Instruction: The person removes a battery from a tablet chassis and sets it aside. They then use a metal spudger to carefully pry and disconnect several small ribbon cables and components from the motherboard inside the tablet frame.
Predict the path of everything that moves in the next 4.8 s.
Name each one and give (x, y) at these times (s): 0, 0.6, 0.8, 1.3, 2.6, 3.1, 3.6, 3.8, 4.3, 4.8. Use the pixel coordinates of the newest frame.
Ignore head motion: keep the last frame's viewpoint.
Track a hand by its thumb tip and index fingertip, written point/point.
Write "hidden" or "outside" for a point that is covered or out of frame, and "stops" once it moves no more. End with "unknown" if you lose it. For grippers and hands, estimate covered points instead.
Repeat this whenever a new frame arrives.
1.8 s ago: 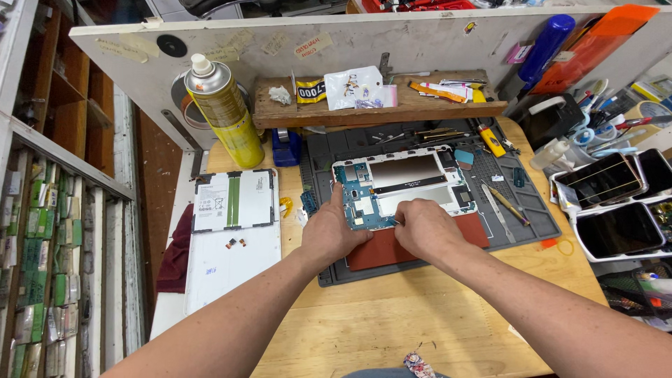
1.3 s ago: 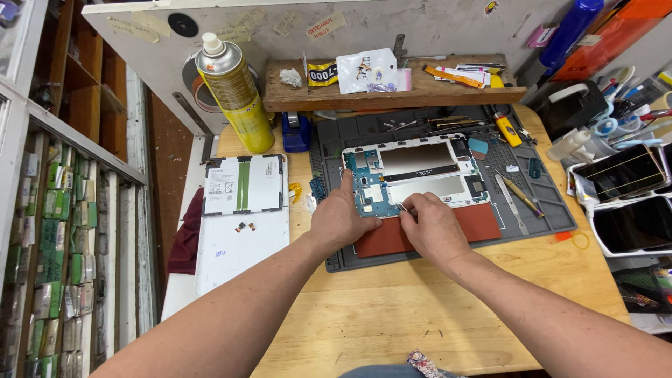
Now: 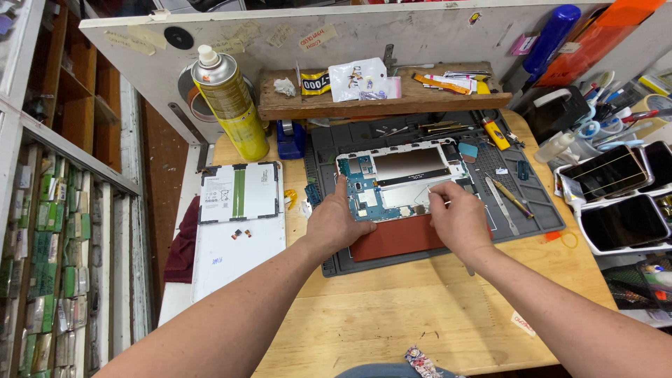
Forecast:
long metal tweezers: (454, 231) (479, 233) (477, 231) (472, 214) (441, 211) (438, 207) (436, 208) (435, 206) stops
right hand: (431, 196)/(430, 196) (470, 196)/(468, 199) (469, 193)/(467, 197) (457, 170)/(456, 175) (419, 209)/(425, 204) (417, 206)/(422, 203) (415, 206)/(417, 204) (413, 202)/(416, 205) stops

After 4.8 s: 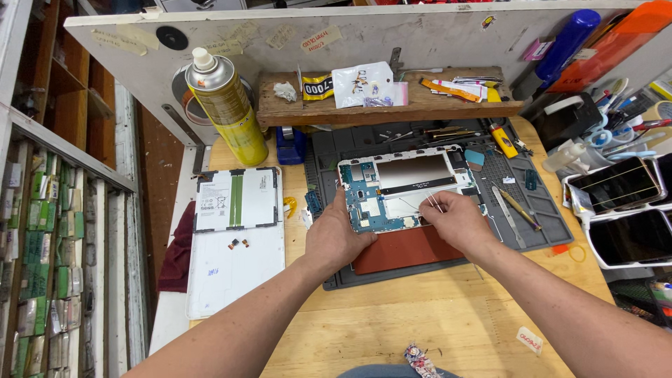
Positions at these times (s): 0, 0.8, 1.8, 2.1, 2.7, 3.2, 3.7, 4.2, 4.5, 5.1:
long metal tweezers: (441, 213) (444, 220) (444, 229) (488, 218) (534, 251) (526, 259) stops
brass-handled spudger tool: (520, 210) (520, 210) (520, 210) (520, 210) (517, 201) (505, 169) (378, 151) (361, 152) (362, 153) hidden
left hand: (374, 241)/(335, 188) (360, 234)/(336, 192) (357, 234)/(340, 192) (356, 230)/(337, 195) (360, 205)/(338, 196) (342, 205)/(339, 197) (336, 181)/(336, 176) (340, 176)/(339, 175) stops
right hand: (421, 209)/(423, 212) (422, 209)/(422, 213) (418, 226)/(422, 219) (465, 192)/(466, 194) (513, 202)/(521, 198) (506, 176)/(515, 173) (375, 151)/(378, 136) (361, 153)/(360, 141) (360, 153)/(359, 142) (344, 152)/(348, 145)

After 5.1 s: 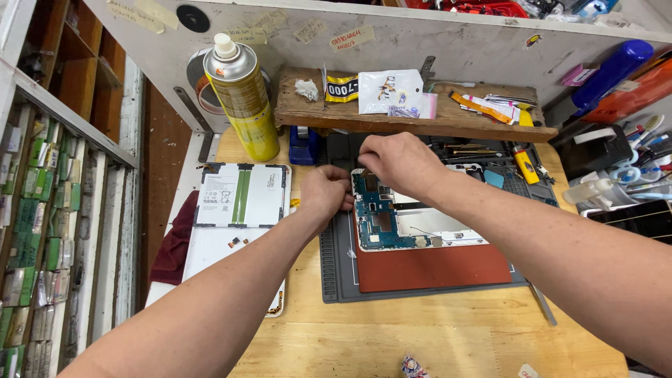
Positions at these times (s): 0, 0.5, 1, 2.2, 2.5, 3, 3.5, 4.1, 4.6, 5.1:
brass-handled spudger tool: hidden hidden hidden hidden (376, 159) (420, 170) (450, 183) (388, 196) (381, 197) (380, 198)
left hand: (349, 181)/(353, 178) (353, 190)/(354, 182) (356, 188)/(353, 182) (354, 188)/(358, 180) (356, 187)/(359, 179) (351, 168)/(349, 166) (360, 157)/(361, 152) (351, 202)/(353, 207) stops
right hand: (363, 161)/(369, 154) (355, 159)/(357, 155) (355, 167)/(355, 161) (367, 166)/(360, 159) (376, 162)/(368, 152) (417, 164)/(419, 158) (440, 178)/(443, 170) (383, 188)/(384, 175) stops

